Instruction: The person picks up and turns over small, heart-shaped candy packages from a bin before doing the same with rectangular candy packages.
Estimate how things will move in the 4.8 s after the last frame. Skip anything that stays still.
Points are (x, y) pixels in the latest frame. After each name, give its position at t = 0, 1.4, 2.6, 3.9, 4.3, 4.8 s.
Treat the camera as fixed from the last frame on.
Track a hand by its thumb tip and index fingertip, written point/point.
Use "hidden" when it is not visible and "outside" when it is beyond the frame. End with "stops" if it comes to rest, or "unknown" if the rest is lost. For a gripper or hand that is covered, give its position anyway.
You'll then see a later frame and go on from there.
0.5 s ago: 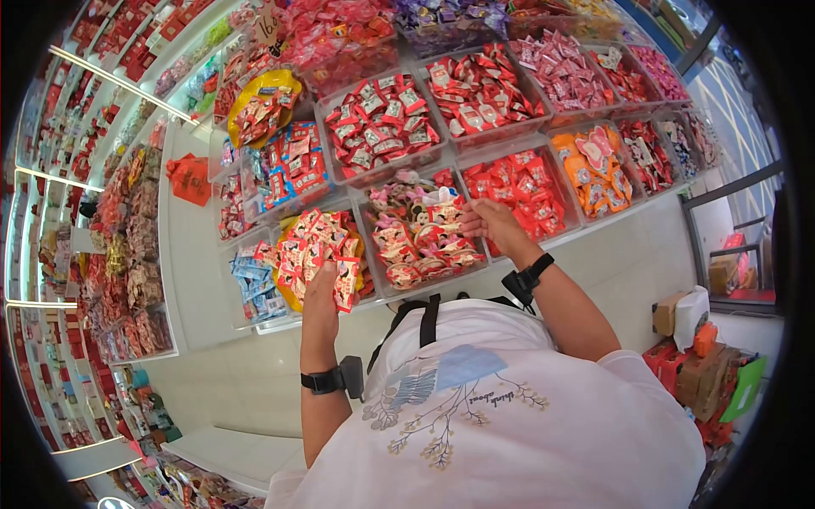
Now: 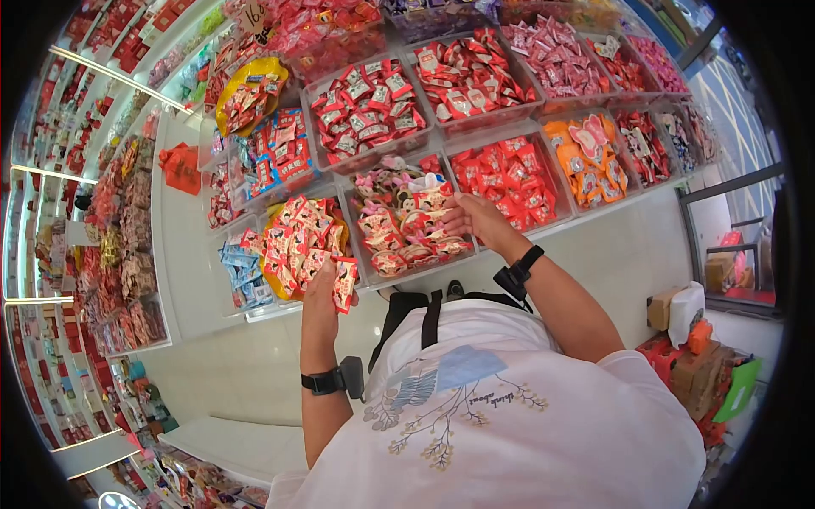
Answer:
red and cream rectangular candy packages: (344, 284) (341, 293) (343, 294) (344, 288) (343, 285) (371, 242)
left hand: (326, 262)/(350, 267) (322, 271)/(346, 281) (326, 273)/(348, 280) (327, 268)/(350, 276) (328, 264)/(347, 270) (350, 232)/(356, 239)
right hand: (460, 193)/(445, 207) (461, 207)/(459, 215) (462, 205)/(459, 211) (462, 202)/(458, 210) (457, 202)/(453, 208) (409, 222)/(400, 229)

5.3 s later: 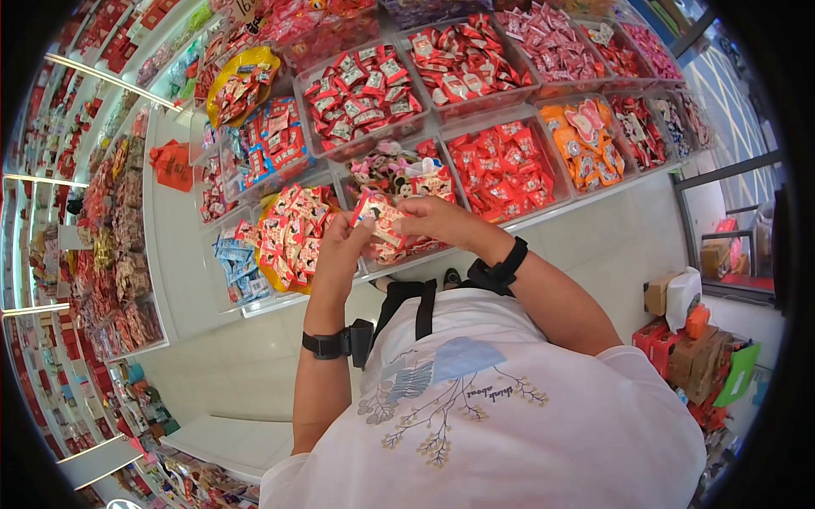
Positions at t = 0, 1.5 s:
red and cream rectangular candy packages: (379, 220) (398, 220)
right hand: (393, 226)/(395, 232) (413, 218)/(421, 223)

